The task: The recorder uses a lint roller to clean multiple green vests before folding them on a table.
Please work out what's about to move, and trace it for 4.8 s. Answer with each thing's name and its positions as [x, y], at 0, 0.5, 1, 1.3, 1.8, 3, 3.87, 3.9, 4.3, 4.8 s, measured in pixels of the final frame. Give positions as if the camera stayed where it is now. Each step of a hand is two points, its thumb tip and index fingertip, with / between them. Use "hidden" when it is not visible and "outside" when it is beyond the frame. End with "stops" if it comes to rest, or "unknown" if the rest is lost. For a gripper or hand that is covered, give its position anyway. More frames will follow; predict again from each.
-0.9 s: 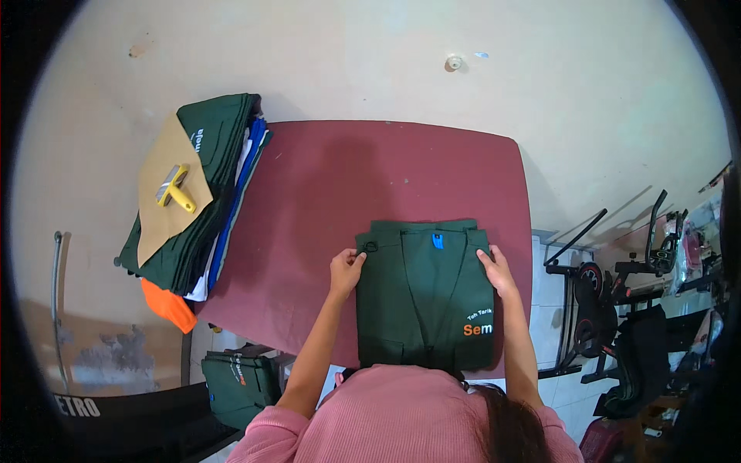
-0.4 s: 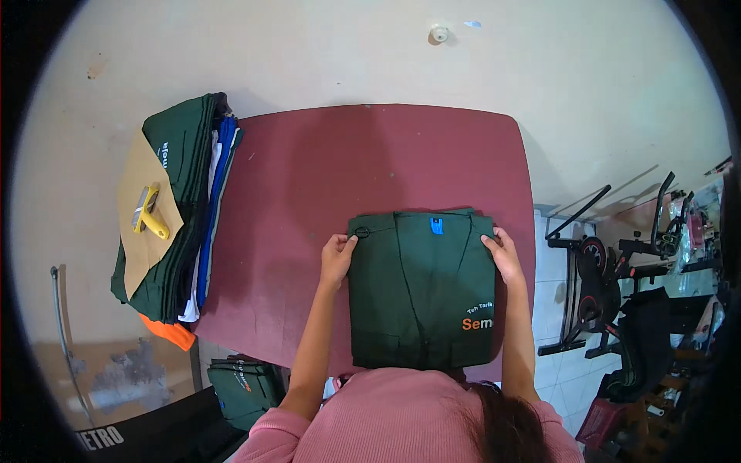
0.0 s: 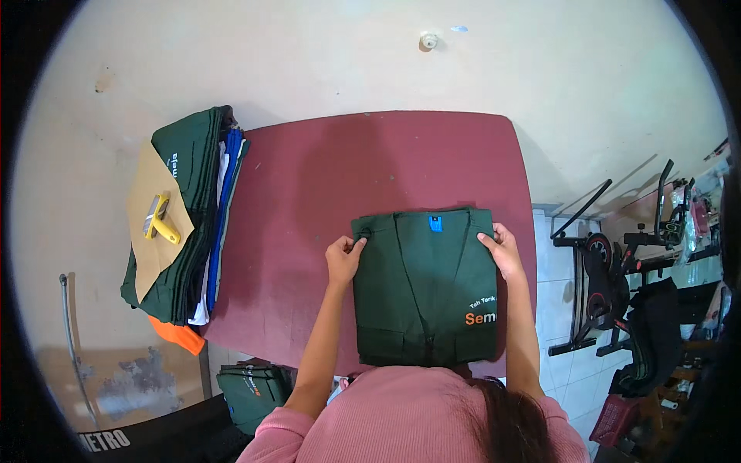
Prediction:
green vest with printed logo: [425, 287] [430, 309] [429, 334] [426, 316] [423, 305] [422, 293] [422, 295] [422, 297] [425, 308] [422, 310]
left hand: [364, 240]/[358, 244] [349, 269]/[358, 251] [348, 301]/[359, 283] [347, 279]/[350, 273] [362, 358]/[372, 352] [407, 252]/[411, 212] [405, 257]/[399, 217] [405, 258]/[400, 219] [400, 287]/[396, 261] [353, 320]/[378, 277]
right hand: [481, 235]/[482, 228] [518, 268]/[514, 241] [524, 293]/[521, 264] [508, 264]/[508, 250] [499, 345]/[486, 340] [453, 253]/[442, 207] [450, 259]/[441, 212] [450, 259]/[442, 215] [463, 278]/[463, 259] [495, 299]/[471, 264]

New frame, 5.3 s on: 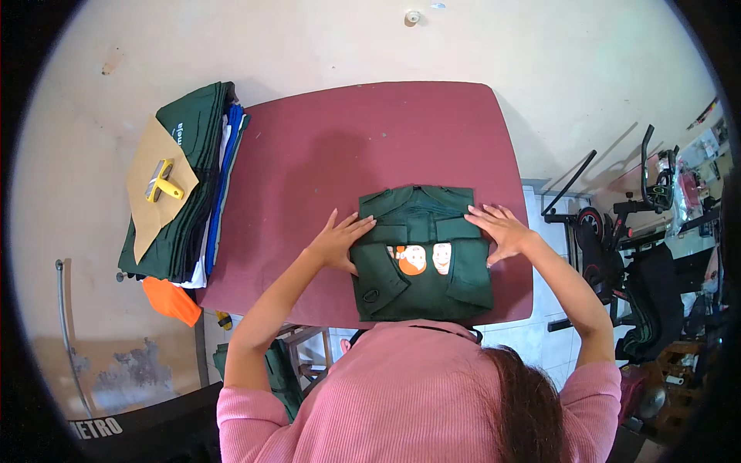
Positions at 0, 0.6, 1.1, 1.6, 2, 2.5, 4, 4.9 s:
left hand: [355, 274]/[374, 222] [373, 271]/[369, 221] [366, 299]/[390, 278] [375, 200]/[379, 196] [379, 196]/[376, 190] [372, 224]/[370, 214] [375, 200]/[371, 205] [361, 271]/[350, 273]
right hand: [495, 267]/[470, 215] [484, 280]/[475, 261] [473, 297]/[465, 281] [475, 198]/[469, 184] [471, 194]/[457, 182] [481, 216]/[474, 203] [463, 200]/[456, 194] [473, 261]/[476, 253]

